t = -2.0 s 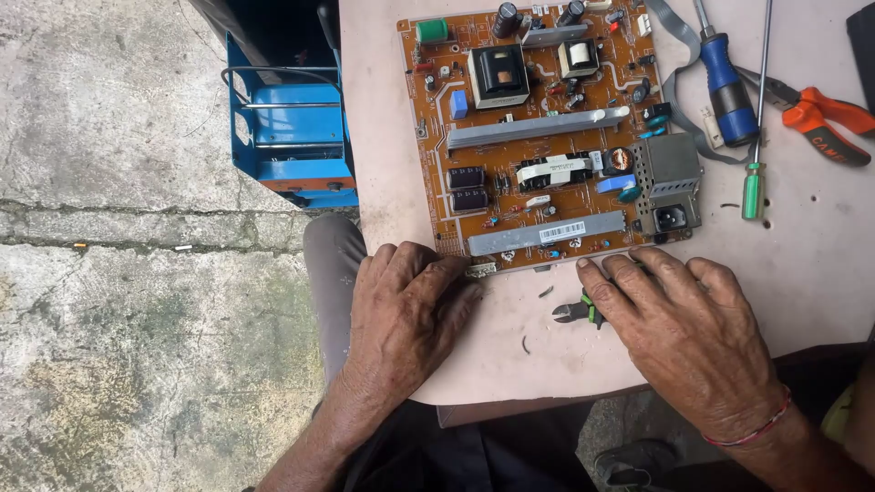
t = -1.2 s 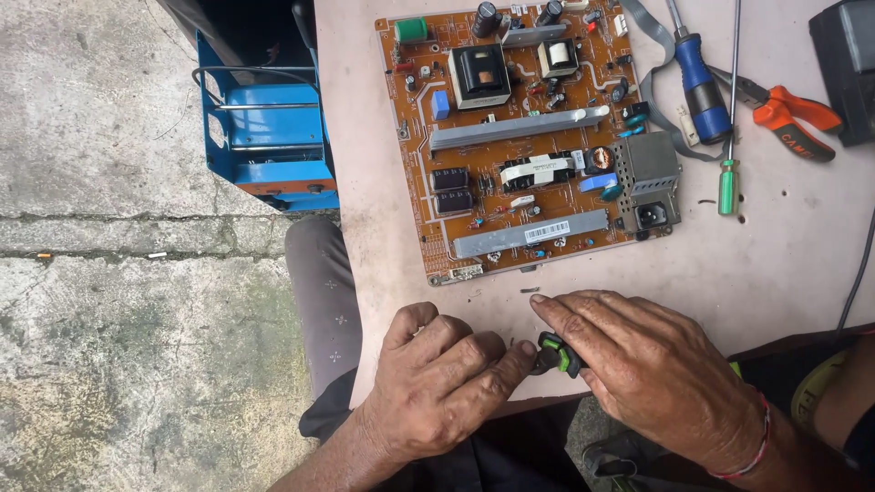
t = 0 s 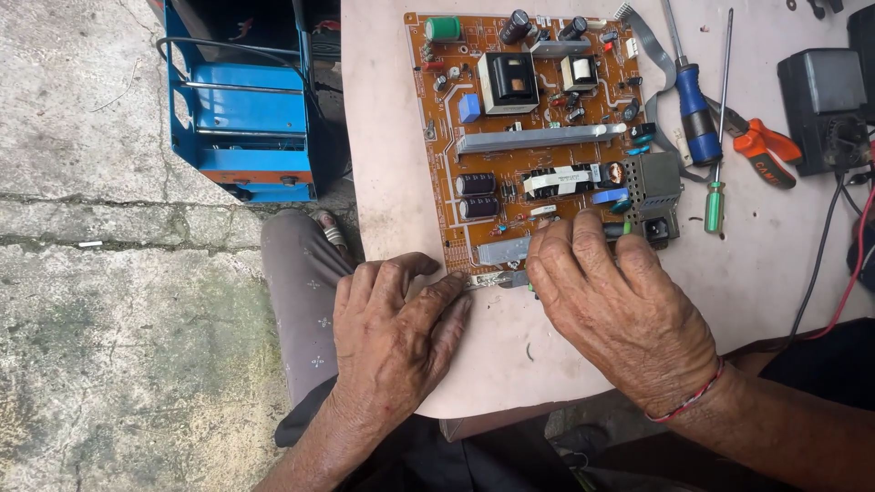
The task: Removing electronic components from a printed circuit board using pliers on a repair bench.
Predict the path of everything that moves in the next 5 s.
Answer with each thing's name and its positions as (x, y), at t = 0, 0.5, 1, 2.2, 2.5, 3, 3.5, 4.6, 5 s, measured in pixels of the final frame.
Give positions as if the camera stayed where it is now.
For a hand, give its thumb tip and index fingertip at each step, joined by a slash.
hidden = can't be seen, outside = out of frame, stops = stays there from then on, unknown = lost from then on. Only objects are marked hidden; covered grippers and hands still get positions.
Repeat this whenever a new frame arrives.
green and black cutting pliers: (533, 277) (533, 273) (507, 279) (561, 290) (552, 291) (555, 309) (563, 340) (533, 281) (530, 279)
left hand: (467, 299)/(462, 269) (465, 297)/(459, 275) (465, 298)/(461, 275) (463, 297)/(461, 271) (464, 296)/(462, 267) (503, 316)/(502, 286) (509, 341)/(512, 325) (487, 310)/(472, 280) (486, 312)/(474, 284)
right hand: (557, 252)/(557, 227) (548, 292)/(553, 239) (533, 274)/(554, 263) (596, 288)/(573, 269) (586, 276)/(578, 278) (589, 296)/(572, 293) (577, 358)/(567, 320) (578, 262)/(575, 286) (574, 259)/(578, 255)

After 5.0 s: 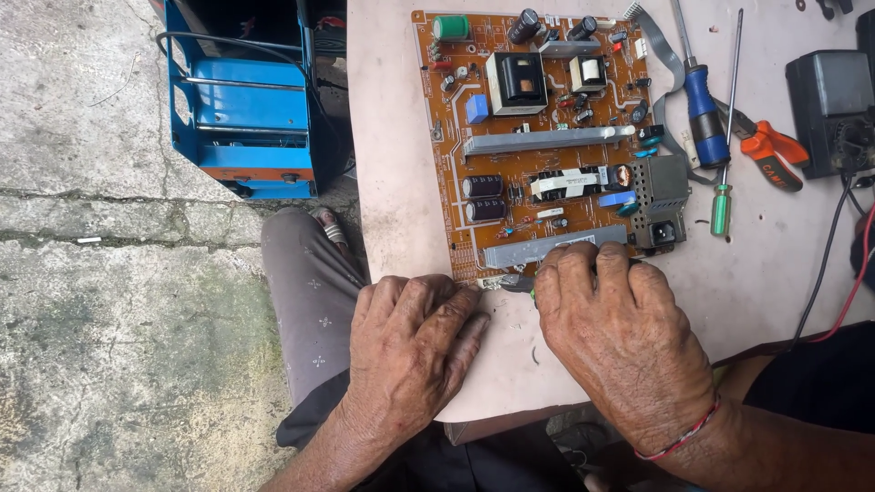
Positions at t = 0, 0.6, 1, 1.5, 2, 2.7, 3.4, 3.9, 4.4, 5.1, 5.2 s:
green and black cutting pliers: (532, 286) (525, 283) (530, 291) (534, 290) (525, 289) (528, 289) (545, 294) (621, 315) (608, 327) (559, 287) (555, 288)
left hand: (487, 319)/(475, 291) (483, 315)/(477, 291) (475, 311)/(470, 290) (474, 317)/(469, 291) (474, 318)/(469, 292) (472, 315)/(470, 295) (473, 315)/(472, 292) (494, 331)/(487, 300) outside/(596, 473) (494, 281)/(493, 261) (480, 279)/(496, 263)
right hand: (576, 267)/(580, 263) (558, 271)/(574, 273) (585, 276)/(574, 306) (584, 270)/(575, 302) (579, 273)/(574, 297) (579, 288)/(567, 302) (537, 318)/(566, 310) (618, 337)/(618, 299) (605, 331)/(610, 290) (574, 310)/(576, 269) (571, 310)/(573, 267)

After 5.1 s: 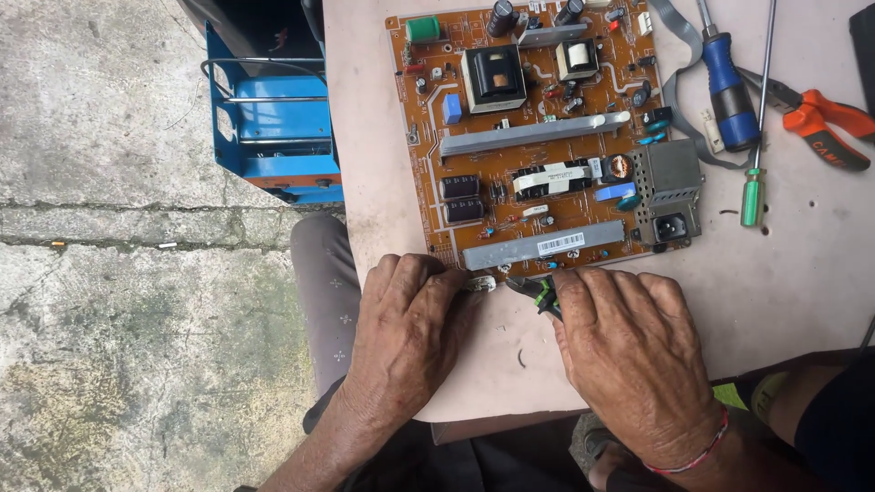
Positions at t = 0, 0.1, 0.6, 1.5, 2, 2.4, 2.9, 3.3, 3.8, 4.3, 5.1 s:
brown printed circuit board: (536, 141) (539, 145) (532, 141) (528, 143) (527, 144) (530, 143) (528, 143) (523, 139) (518, 142) (522, 139) (526, 142)
green and black cutting pliers: (545, 295) (539, 297) (529, 293) (533, 305) (528, 334) (538, 303) (518, 291) (509, 278) (500, 281) (518, 291) (528, 376)
left hand: (466, 291)/(465, 270) (453, 289)/(470, 272) (464, 288)/(463, 267) (465, 294)/(463, 274) (460, 298)/(458, 279) (462, 299)/(456, 274) (457, 297)/(453, 276) (455, 295)/(445, 279) (455, 293)/(437, 286) (460, 293)/(436, 292) (464, 348)/(475, 332)
right hand: (564, 319)/(560, 277) (558, 319)/(556, 275) (557, 309)/(553, 296) (524, 323)/(555, 346) (537, 360)/(547, 335) (577, 300)/(560, 274) (551, 290)/(546, 264) (529, 281)/(537, 252) (524, 284)/(526, 251) (521, 309)/(544, 307) (523, 402)/(515, 356)

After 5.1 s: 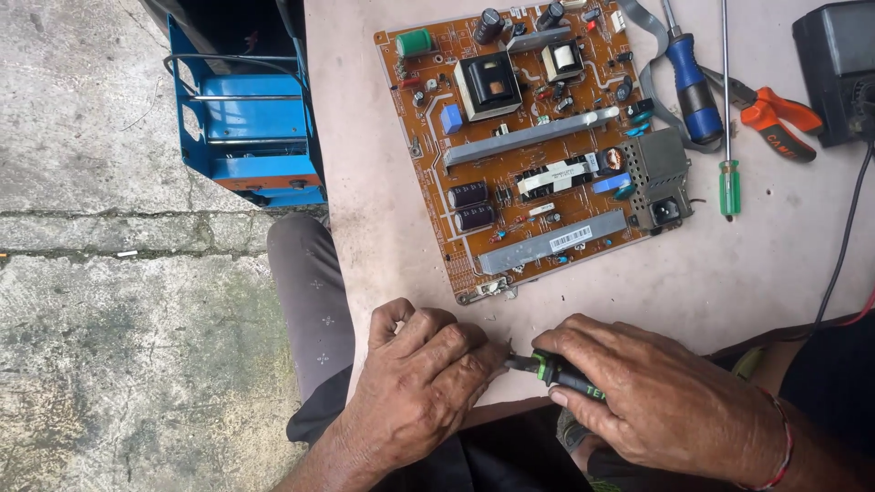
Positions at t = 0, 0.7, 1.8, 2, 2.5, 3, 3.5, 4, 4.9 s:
brown printed circuit board: (530, 145) (531, 148) (529, 207) (523, 242) (440, 223) (424, 224) (429, 217) (416, 214) (409, 214)
green and black cutting pliers: (551, 369) (542, 306) (704, 270) (708, 264) (797, 255) (654, 242) (638, 209) (638, 217) (621, 234)
left hand: (494, 352)/(504, 335) (465, 296)/(453, 255) (507, 51)/(494, 113) (496, 142)/(493, 169) (283, 304)/(256, 240) (303, 292)/(288, 263) (326, 297)/(298, 278) (318, 299)/(295, 292) (323, 315)/(304, 300)
right hand: (551, 395)/(535, 351) (552, 327)/(549, 287) (707, 284)/(709, 226) (715, 275)/(704, 227) (779, 277)/(765, 247) (678, 252)/(665, 219) (665, 199)/(649, 177) (688, 233)/(660, 216) (679, 247)/(660, 251)

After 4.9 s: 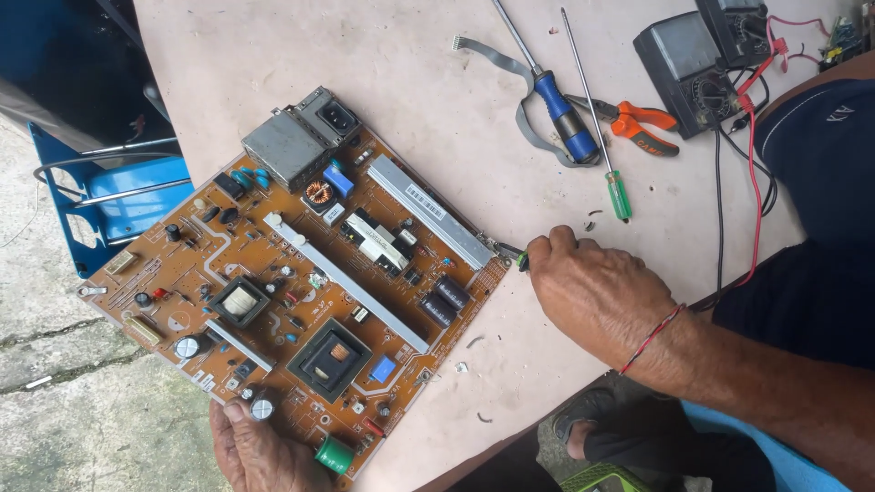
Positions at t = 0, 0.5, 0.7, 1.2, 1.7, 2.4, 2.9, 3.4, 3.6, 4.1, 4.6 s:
brown printed circuit board: (309, 283) (304, 291) (300, 292) (311, 280) (309, 280) (300, 286) (307, 281) (311, 279) (310, 277) (311, 280) (299, 298)
green and black cutting pliers: (521, 258) (542, 271) (581, 248) (537, 234) (533, 234) (529, 242) (526, 306) (534, 240) (532, 238) (529, 236) (523, 246)
left hand: (234, 411)/(216, 395) (223, 414)/(205, 409) (220, 415)/(203, 411) (215, 399)/(198, 391) (224, 400)/(206, 391) (214, 407)/(196, 407) (224, 396)/(201, 399) (227, 404)/(211, 392) (230, 403)/(212, 390) (227, 396)/(206, 397) (221, 417)/(201, 410)
right hand: (571, 262)/(558, 268) (539, 282)/(554, 302) (578, 272)/(585, 259) (556, 216)/(541, 202) (536, 205)/(529, 198) (548, 216)/(545, 216) (561, 291)/(548, 291) (554, 211)/(533, 198) (546, 214)/(531, 197) (541, 216)/(526, 195) (543, 232)/(529, 204)

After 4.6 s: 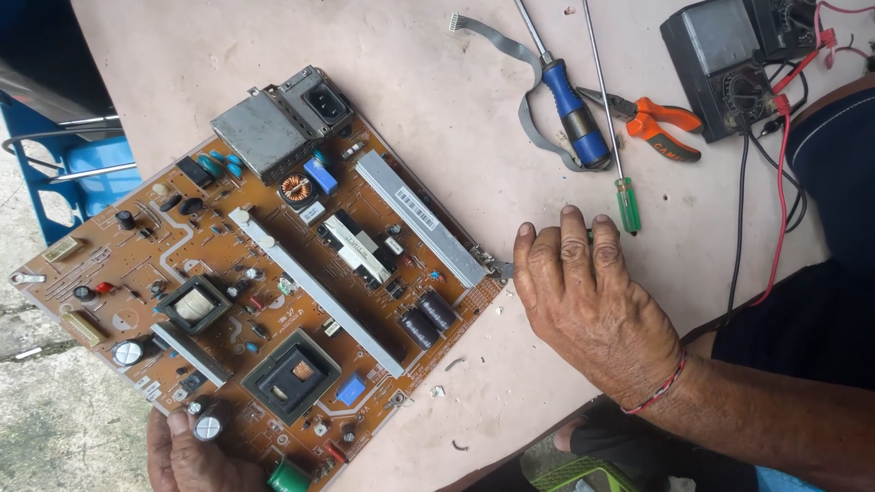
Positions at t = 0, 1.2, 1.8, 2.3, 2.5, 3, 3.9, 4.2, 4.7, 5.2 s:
brown printed circuit board: (276, 290) (285, 274) (282, 276) (290, 273) (295, 274) (305, 269) (290, 261) (285, 261) (288, 266) (289, 272)
green and black cutting pliers: (514, 269) (534, 255) (517, 252) (511, 256) (523, 259) (553, 288) (549, 255) (516, 245) stops
left hand: (176, 412)/(159, 400) (235, 403)/(166, 388) (193, 403)/(162, 382) (181, 396)/(168, 380) (188, 396)/(175, 381) (188, 382)/(191, 366) (181, 386)/(186, 354) (208, 396)/(166, 370) (164, 382)/(154, 368) (234, 409)/(157, 380)
right hand: (538, 256)/(526, 223) (566, 232)/(539, 216) (566, 251)/(544, 246) (547, 263)/(542, 260) (519, 282)/(549, 290) (546, 294)/(535, 323) (586, 256)/(553, 235) (560, 241)/(534, 232) (540, 225)/(525, 212) (527, 212)/(516, 206)

